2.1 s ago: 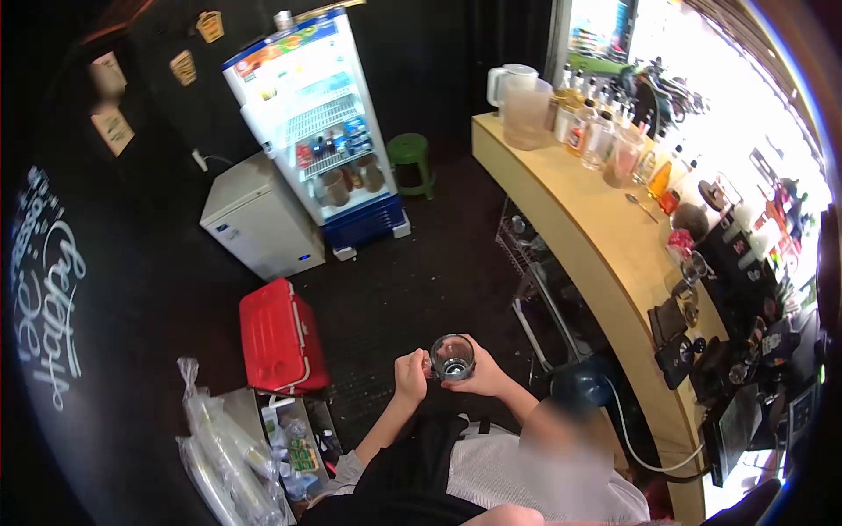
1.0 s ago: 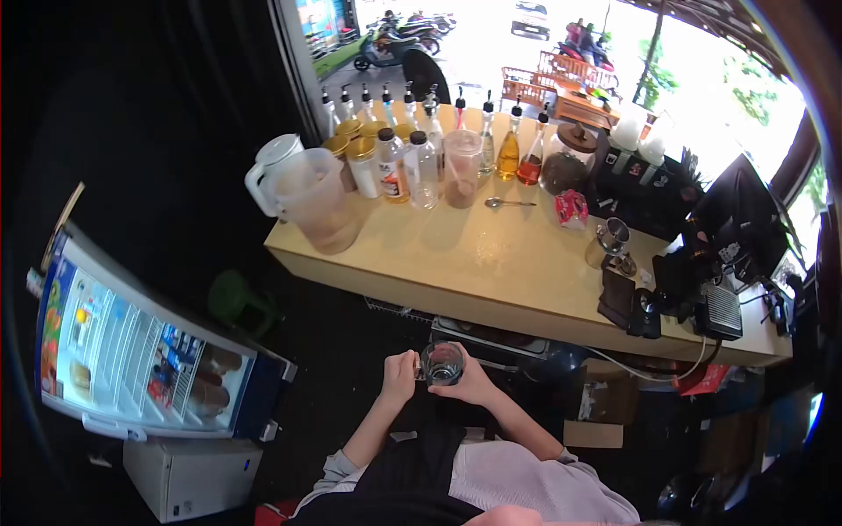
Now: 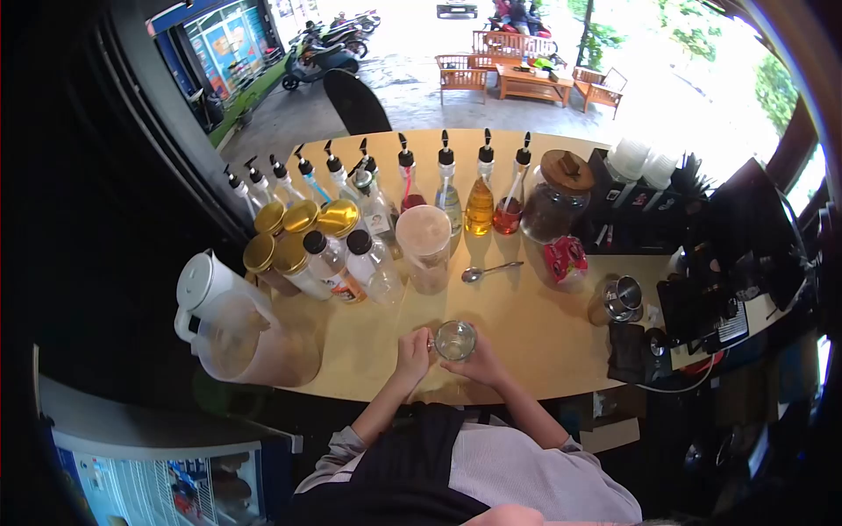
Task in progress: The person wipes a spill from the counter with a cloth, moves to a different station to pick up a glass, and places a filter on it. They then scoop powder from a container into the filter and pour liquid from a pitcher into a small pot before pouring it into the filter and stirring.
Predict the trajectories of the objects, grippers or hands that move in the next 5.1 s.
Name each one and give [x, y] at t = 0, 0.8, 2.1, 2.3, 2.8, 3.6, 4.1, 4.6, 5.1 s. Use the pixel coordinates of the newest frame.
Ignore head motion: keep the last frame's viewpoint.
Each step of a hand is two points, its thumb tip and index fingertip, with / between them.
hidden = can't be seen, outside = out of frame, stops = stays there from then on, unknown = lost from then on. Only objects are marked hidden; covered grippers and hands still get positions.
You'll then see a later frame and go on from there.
clear glass mug: [455, 342] [485, 345] [496, 346] [493, 345] [483, 345] [480, 343] [482, 342] [477, 348] [470, 352]
metal coffee drip filter: [624, 295] [624, 295] [553, 309] [537, 315] [538, 314] [550, 307] [564, 293] [494, 334] [483, 342]
small metal pot: [601, 309] [601, 309] [544, 321] [544, 321] [542, 321] [565, 299] stops
left hand: [422, 324]/[429, 344] [457, 323]/[459, 344] [468, 316]/[472, 337] [466, 317]/[469, 338] [454, 317]/[458, 338] [450, 318]/[454, 340] [452, 319]/[456, 340] [452, 320]/[461, 341] [444, 325]/[459, 342]
right hand: [443, 362]/[451, 325] [496, 359]/[511, 318] [534, 327]/[577, 294] [519, 335]/[560, 296] [524, 333]/[559, 295] [542, 317]/[585, 281] [559, 304]/[603, 265] [494, 356]/[527, 291] [485, 365]/[499, 304]

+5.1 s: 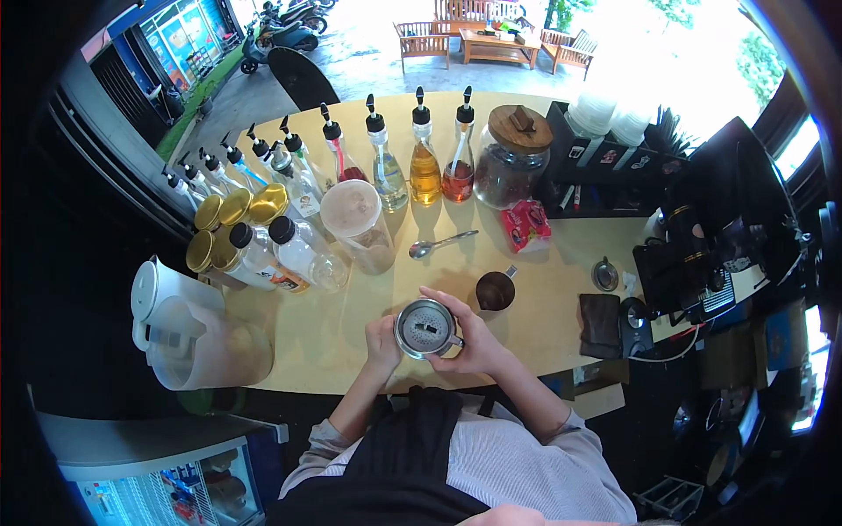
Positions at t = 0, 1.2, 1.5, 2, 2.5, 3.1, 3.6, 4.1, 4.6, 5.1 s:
clear glass mug: [418, 338] hidden hidden hidden hidden hidden hidden [397, 344] stops
tall plastic powder container: [360, 230] [369, 252] [362, 260] [364, 259] [370, 264] [363, 277] [355, 312] [355, 353] [351, 360] [352, 359]
round translucent plastic lid: [351, 208] [358, 230] [362, 243] [365, 241] [417, 233] [525, 326] [497, 340] stops
white plastic spoon: hidden hidden hidden hidden [368, 257] [363, 273] [353, 309] [335, 354] [326, 373] [317, 393]
left hand: [386, 310]/[406, 326] [408, 280]/[365, 260] [409, 271]/[375, 234] [402, 281]/[378, 249] [397, 296]/[378, 266] [394, 310]/[374, 281] [372, 340]/[351, 302] [363, 370]/[328, 325] [353, 364]/[323, 328] [353, 368]/[323, 328]
right hand: [429, 356]/[436, 288] [350, 259]/[362, 193] [350, 269]/[377, 215] [363, 279]/[376, 218] [422, 276]/[411, 176] [499, 334]/[537, 297] [493, 336]/[524, 312] [345, 381]/[333, 363] [339, 394]/[340, 391] [330, 403]/[319, 389]

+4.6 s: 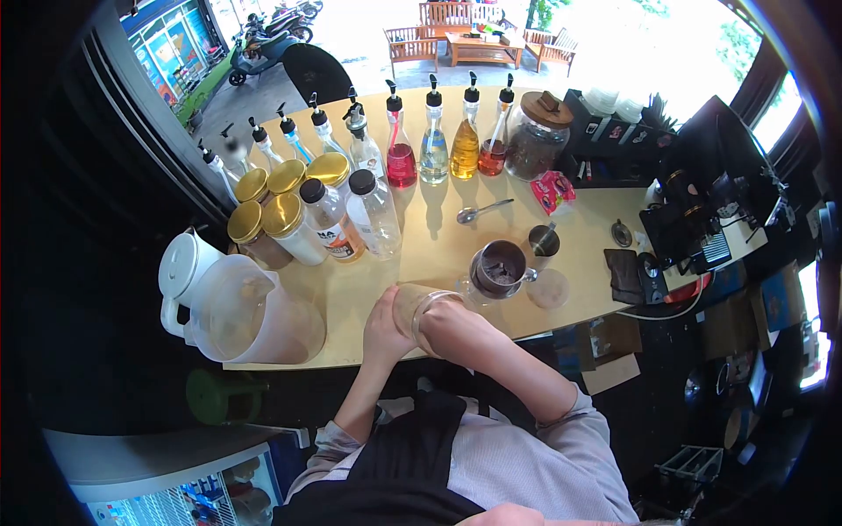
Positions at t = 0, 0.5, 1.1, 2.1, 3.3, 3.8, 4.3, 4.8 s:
tall plastic powder container: [421, 316] [422, 314] [431, 319] [432, 311] [413, 273] stops
white plastic spoon: [425, 308] [420, 327] hidden [463, 296] [534, 252] [535, 252] [529, 251] [529, 242]
left hand: [423, 319]/[394, 284] [424, 322]/[394, 283] [428, 321]/[399, 284] [430, 313]/[397, 282] [445, 297]/[416, 263] stops
right hand: [432, 335]/[431, 332] [435, 336]/[424, 322] [451, 342]/[443, 331] [508, 275]/[493, 278] [576, 230]/[570, 232] [571, 226]/[563, 228] [565, 223]/[557, 227] [565, 215]/[557, 219]

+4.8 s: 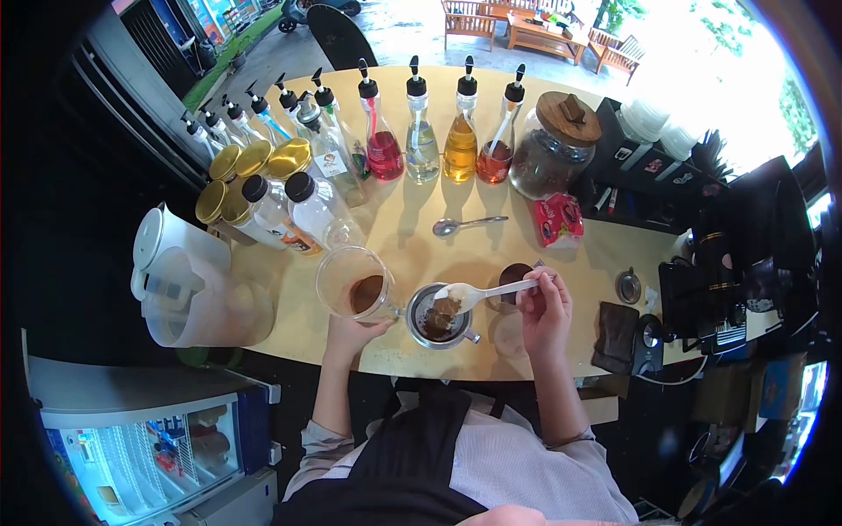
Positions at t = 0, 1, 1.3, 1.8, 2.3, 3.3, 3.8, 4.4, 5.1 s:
tall plastic powder container: [357, 285] [356, 287] [356, 287] [356, 287] [357, 287] [358, 287] [360, 298] [359, 320] [357, 320]
round translucent plastic lid: [513, 337] [513, 337] [513, 337] [513, 337] [513, 337] [513, 337] [513, 338] [513, 340] [355, 375]
white plastic spoon: [487, 292] [490, 284] [490, 282] [490, 288] [485, 293] [481, 291] [407, 325] [359, 337] [346, 342]
left hand: [390, 318]/[364, 276] [390, 318]/[364, 276] [389, 319]/[362, 276] [390, 319]/[363, 275] [390, 318]/[363, 275] [389, 319]/[364, 276] [382, 333]/[362, 288] [370, 356]/[361, 310] [367, 359]/[359, 313]
right hand: [544, 269]/[531, 272] [553, 265]/[543, 265] [552, 262]/[543, 263] [552, 264]/[541, 264] [547, 268]/[537, 271] [544, 280]/[532, 280] [479, 345]/[479, 335] [524, 331]/[544, 317] [320, 423]/[315, 379]

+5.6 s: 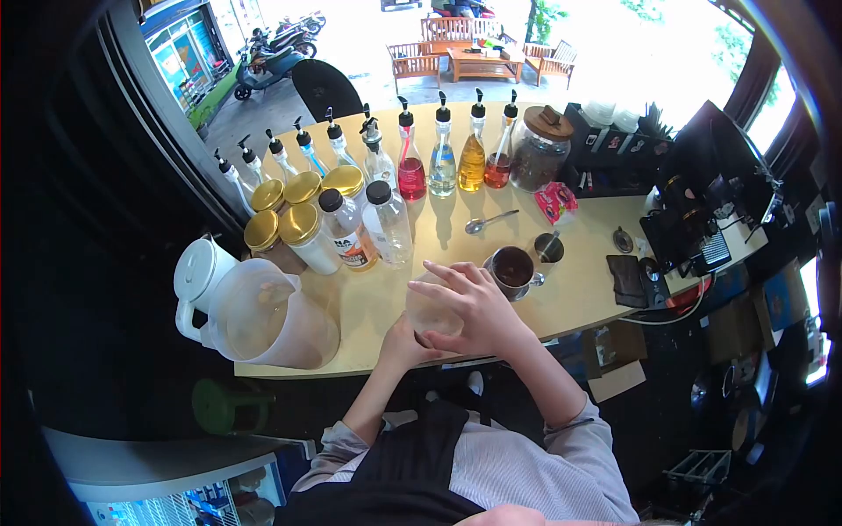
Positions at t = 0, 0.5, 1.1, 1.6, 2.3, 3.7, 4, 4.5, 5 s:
small metal pot: [547, 249] [547, 249] [547, 249] [547, 249] [547, 249] [544, 254] [543, 258] [549, 283] [513, 332]
tall plastic powder container: [429, 316] [430, 312] [431, 313] [430, 310] [431, 294] [460, 196] [449, 202] stops
round translucent plastic lid: [435, 305] [435, 302] [436, 308] [434, 302] [441, 278] [466, 177] [453, 181] stops
left hand: [439, 347]/[427, 307] [447, 342]/[426, 293] [445, 336]/[428, 294] [450, 330]/[431, 292] [443, 312]/[430, 285] [480, 223]/[457, 203] [470, 234]/[444, 217] [432, 280]/[443, 281] [397, 324]/[414, 323]
right hand: [429, 331]/[413, 282] [426, 331]/[412, 278] [429, 337]/[418, 274] [428, 334]/[423, 278] [431, 315]/[420, 283] [557, 226]/[550, 222] [554, 234]/[558, 246] [568, 264]/[568, 279] [541, 311]/[535, 327]

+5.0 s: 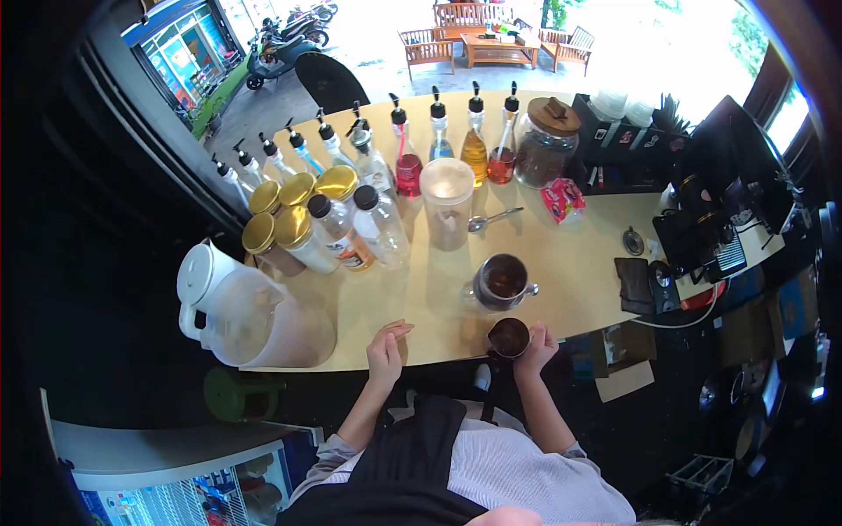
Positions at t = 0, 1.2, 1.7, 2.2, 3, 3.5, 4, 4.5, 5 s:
small metal pot: [508, 339] [392, 317] stops
large translucent plastic pitcher: hidden [269, 316] [262, 317] [276, 333] [299, 333] [308, 329] [314, 331] stops
left hand: [388, 328]/[406, 326] [219, 368]/[230, 344] [226, 330]/[230, 316] [201, 340]/[223, 350] [205, 334]/[231, 354] [215, 331]/[236, 352] [220, 331]/[239, 342] [228, 331]/[233, 332] [225, 324]/[242, 339]
right hand: [539, 318]/[531, 335] [350, 348]/[358, 325] [283, 370]/[310, 293] [288, 389]/[309, 307] [315, 383]/[326, 319] [321, 387]/[333, 315] [326, 389]/[334, 317] stops

